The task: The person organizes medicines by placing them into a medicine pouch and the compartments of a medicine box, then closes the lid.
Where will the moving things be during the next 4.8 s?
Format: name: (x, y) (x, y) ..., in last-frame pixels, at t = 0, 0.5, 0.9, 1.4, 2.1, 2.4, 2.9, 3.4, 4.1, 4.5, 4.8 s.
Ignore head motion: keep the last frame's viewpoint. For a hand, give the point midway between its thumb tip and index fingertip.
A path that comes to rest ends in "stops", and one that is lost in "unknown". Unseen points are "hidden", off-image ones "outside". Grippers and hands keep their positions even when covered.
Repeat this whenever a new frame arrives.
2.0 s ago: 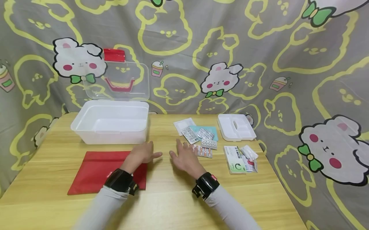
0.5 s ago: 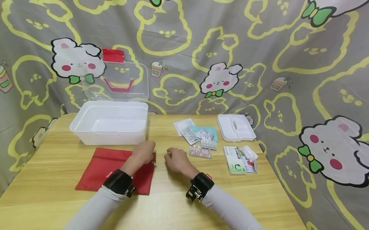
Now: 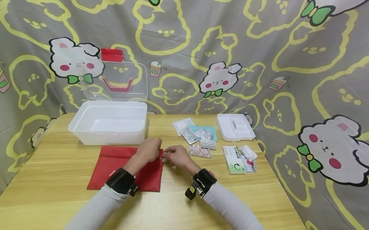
red zippered medicine pouch: (128, 168) (136, 166) (146, 166) (152, 155) (155, 149) (154, 149) stops
left hand: (156, 151) (163, 150) (158, 149) (152, 138) (160, 130) (171, 140) (184, 147) (182, 144) (181, 145) (181, 147) (178, 148)
right hand: (162, 155) (167, 153) (175, 149) (183, 140) (185, 137) (184, 136) (183, 136) (181, 137) (182, 138) (183, 140) (183, 141)

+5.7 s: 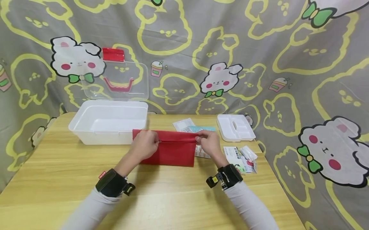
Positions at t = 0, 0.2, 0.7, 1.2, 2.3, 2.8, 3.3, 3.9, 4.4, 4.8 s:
red zippered medicine pouch: (164, 148) (169, 147) (172, 146) (172, 146) (171, 149) (170, 149) (168, 145) (163, 145) (157, 145) (161, 147)
left hand: (155, 145) (145, 144) (136, 142) (138, 136) (167, 133) (166, 137) (164, 134) (160, 135) (152, 131) (157, 137)
right hand: (196, 137) (200, 136) (204, 135) (203, 136) (202, 136) (200, 135) (201, 133) (201, 137) (199, 140) (197, 141)

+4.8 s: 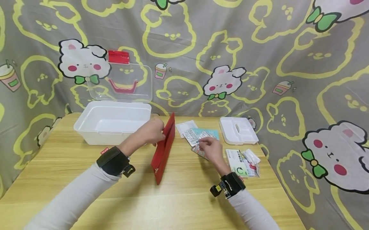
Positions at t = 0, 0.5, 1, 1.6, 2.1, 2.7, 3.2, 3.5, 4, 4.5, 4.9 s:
right hand: (200, 143) (201, 144) (203, 144) (205, 146) (196, 143) (194, 147) (194, 147) (194, 147) (194, 146) (193, 149) (192, 149)

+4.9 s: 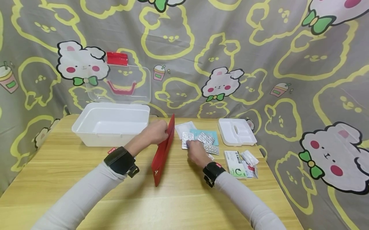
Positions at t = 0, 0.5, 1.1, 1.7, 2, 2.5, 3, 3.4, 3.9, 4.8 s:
blister pack of green capsules: (188, 140) (187, 141) (187, 138) (190, 135) (191, 135) (185, 137) (184, 129) (183, 126) (181, 128) (178, 132)
right hand: (190, 150) (190, 151) (189, 142) (193, 140) (194, 138) (191, 134) (191, 123) (189, 122) (187, 123) (184, 124)

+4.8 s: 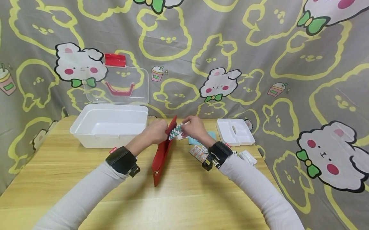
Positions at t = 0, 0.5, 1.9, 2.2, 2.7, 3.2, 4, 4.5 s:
right hand: (182, 125) (178, 125) (177, 127) (178, 127) (178, 129) (177, 127) (189, 123) (198, 128)

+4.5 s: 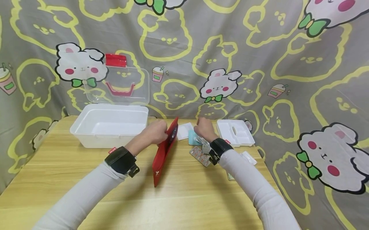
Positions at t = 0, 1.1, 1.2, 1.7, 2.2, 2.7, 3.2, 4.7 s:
right hand: (198, 129) (199, 139) (198, 139) (197, 141) (197, 142) (197, 143) (197, 142) (200, 131)

